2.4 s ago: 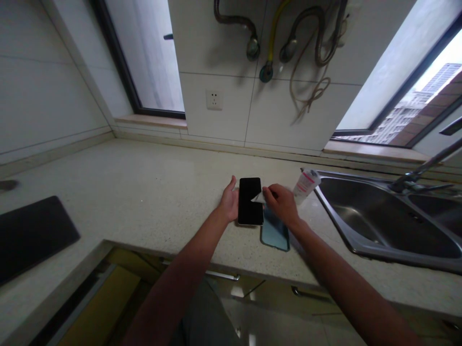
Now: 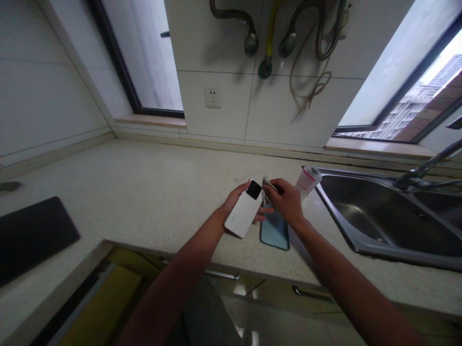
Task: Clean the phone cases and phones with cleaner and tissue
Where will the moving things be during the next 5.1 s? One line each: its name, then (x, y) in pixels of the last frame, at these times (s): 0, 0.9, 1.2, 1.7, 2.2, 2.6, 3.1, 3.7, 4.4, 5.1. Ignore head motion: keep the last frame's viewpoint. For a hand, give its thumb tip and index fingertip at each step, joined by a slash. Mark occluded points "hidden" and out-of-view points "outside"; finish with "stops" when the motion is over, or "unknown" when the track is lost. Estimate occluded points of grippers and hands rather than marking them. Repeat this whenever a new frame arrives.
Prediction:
white smartphone with black screen: (244, 209) (238, 199) (232, 195) (233, 195) (243, 195) (248, 208) (252, 216) (251, 214) (249, 212) (248, 209)
teal phone case: (274, 228) (274, 228) (274, 228) (274, 228) (274, 228) (274, 228) (276, 227) (267, 218) stops
white tissue: (267, 186) (234, 224) (246, 215) (283, 196) (309, 215) (286, 205) stops
left hand: (251, 182)/(264, 192) (230, 174)/(247, 181) (218, 175)/(235, 176) (224, 173)/(236, 179) (245, 175)/(243, 184) (261, 190)/(249, 184) (261, 200)/(250, 188) (258, 196)/(247, 186) (259, 194)/(252, 192) unknown
right hand: (265, 185)/(266, 188) (240, 232)/(232, 229) (251, 217)/(245, 219) (285, 185)/(284, 186) (296, 199)/(296, 191) (279, 205)/(285, 208) (269, 202)/(272, 207) (263, 195)/(267, 202) (269, 185)/(272, 195) (248, 210)/(248, 204)

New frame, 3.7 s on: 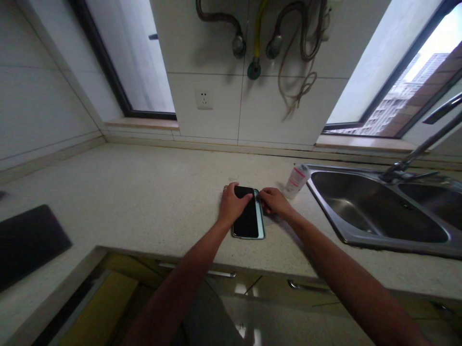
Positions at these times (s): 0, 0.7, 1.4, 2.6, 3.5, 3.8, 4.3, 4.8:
white smartphone with black screen: (245, 212) (243, 211) (242, 208) (243, 205) (237, 194) (235, 188) (237, 188) (231, 195)
teal phone case: (258, 215) (256, 213) (255, 216) (244, 208) (237, 197) (234, 192) (236, 192) (232, 198)
right hand: (257, 194)/(261, 200) (261, 183)/(265, 193) (242, 209)/(243, 203) (244, 203)/(242, 197) (242, 216)/(239, 202) (241, 203)/(244, 201) (245, 200)/(247, 196) (236, 214)/(238, 211)

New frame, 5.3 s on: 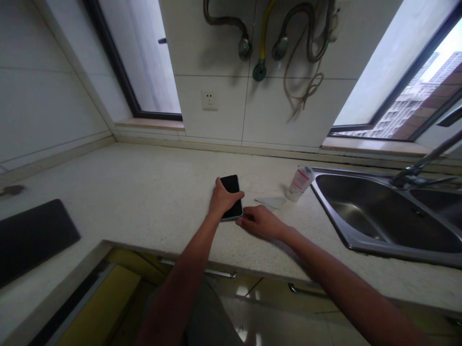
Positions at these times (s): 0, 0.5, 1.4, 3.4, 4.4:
left hand: (243, 193)/(218, 177) (238, 199)/(220, 182) (198, 191)/(201, 196) unknown
right hand: (240, 221)/(246, 225) (244, 218)/(241, 217) (271, 184)/(276, 197) (246, 201)/(258, 211) (240, 217)/(238, 211)

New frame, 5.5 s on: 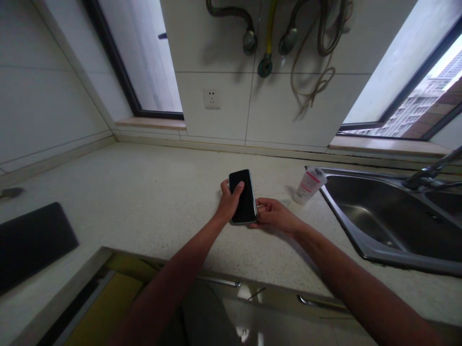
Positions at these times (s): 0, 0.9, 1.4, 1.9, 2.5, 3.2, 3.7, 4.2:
white smartphone with black screen: (243, 197) (241, 188) (238, 195) (241, 197) (240, 198) (245, 203) (230, 178) (222, 191)
teal phone case: (245, 198) (244, 186) (238, 190) (242, 193) (241, 193) (260, 182) (269, 185) (255, 199)
left hand: (242, 183)/(233, 182) (256, 203)/(243, 184) (248, 206)/(248, 199) (248, 210)/(250, 200) (247, 211)/(250, 197) (242, 218)/(253, 201) (237, 190)/(227, 177) (233, 196)/(217, 181)
right hand: (253, 219)/(252, 211) (255, 211)/(244, 196) (251, 212)/(245, 197) (253, 218)/(242, 201) (253, 213)/(242, 199) (274, 192)/(270, 190) (281, 186)/(287, 180) (270, 194)/(269, 196)

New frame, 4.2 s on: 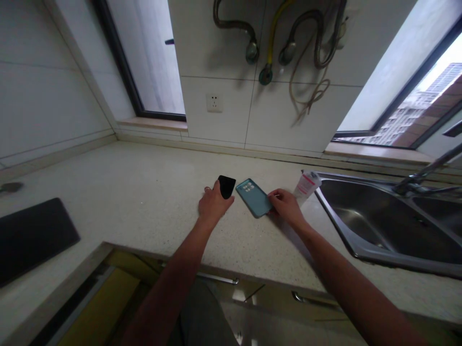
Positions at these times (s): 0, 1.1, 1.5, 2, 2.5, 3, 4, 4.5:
teal phone case: (254, 198) (248, 208) stops
white and pink cleaner tube: (306, 186) (306, 186) (307, 186) (307, 186) (269, 190) (262, 191) (259, 196) (266, 189)
left hand: (232, 196)/(217, 181) (230, 198)/(217, 190) (229, 195)/(217, 192) (236, 190)/(236, 186) (255, 201)/(249, 190) (247, 194)/(249, 193) (242, 201)/(245, 196) (246, 195)/(247, 191)
right hand: (269, 195)/(268, 197) (259, 209)/(254, 200) (301, 180)/(299, 174) (297, 178)/(301, 179) (280, 181)/(277, 179) (270, 189)/(266, 184) (259, 196)/(259, 189) (280, 181)/(280, 181)

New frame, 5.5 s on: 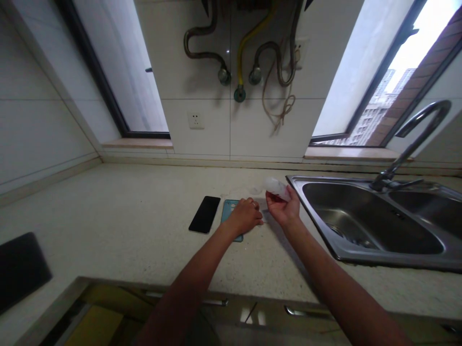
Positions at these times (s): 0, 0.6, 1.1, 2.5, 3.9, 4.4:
white tissue: (266, 216) (261, 218) (267, 225) (229, 197) (239, 206) (237, 206)
white and pink cleaner tube: (278, 189) (277, 190) (275, 190) (281, 185) (270, 197) (259, 199)
left hand: (263, 223)/(260, 221) (258, 213)/(258, 214) (267, 221)/(266, 218) (227, 189)/(229, 186) (237, 197)/(245, 194) (240, 195)/(249, 194)
right hand: (287, 185)/(284, 187) (287, 187)/(284, 187) (284, 187)/(281, 187) (291, 183)/(292, 183) (258, 205)/(271, 191) (249, 208)/(254, 193)

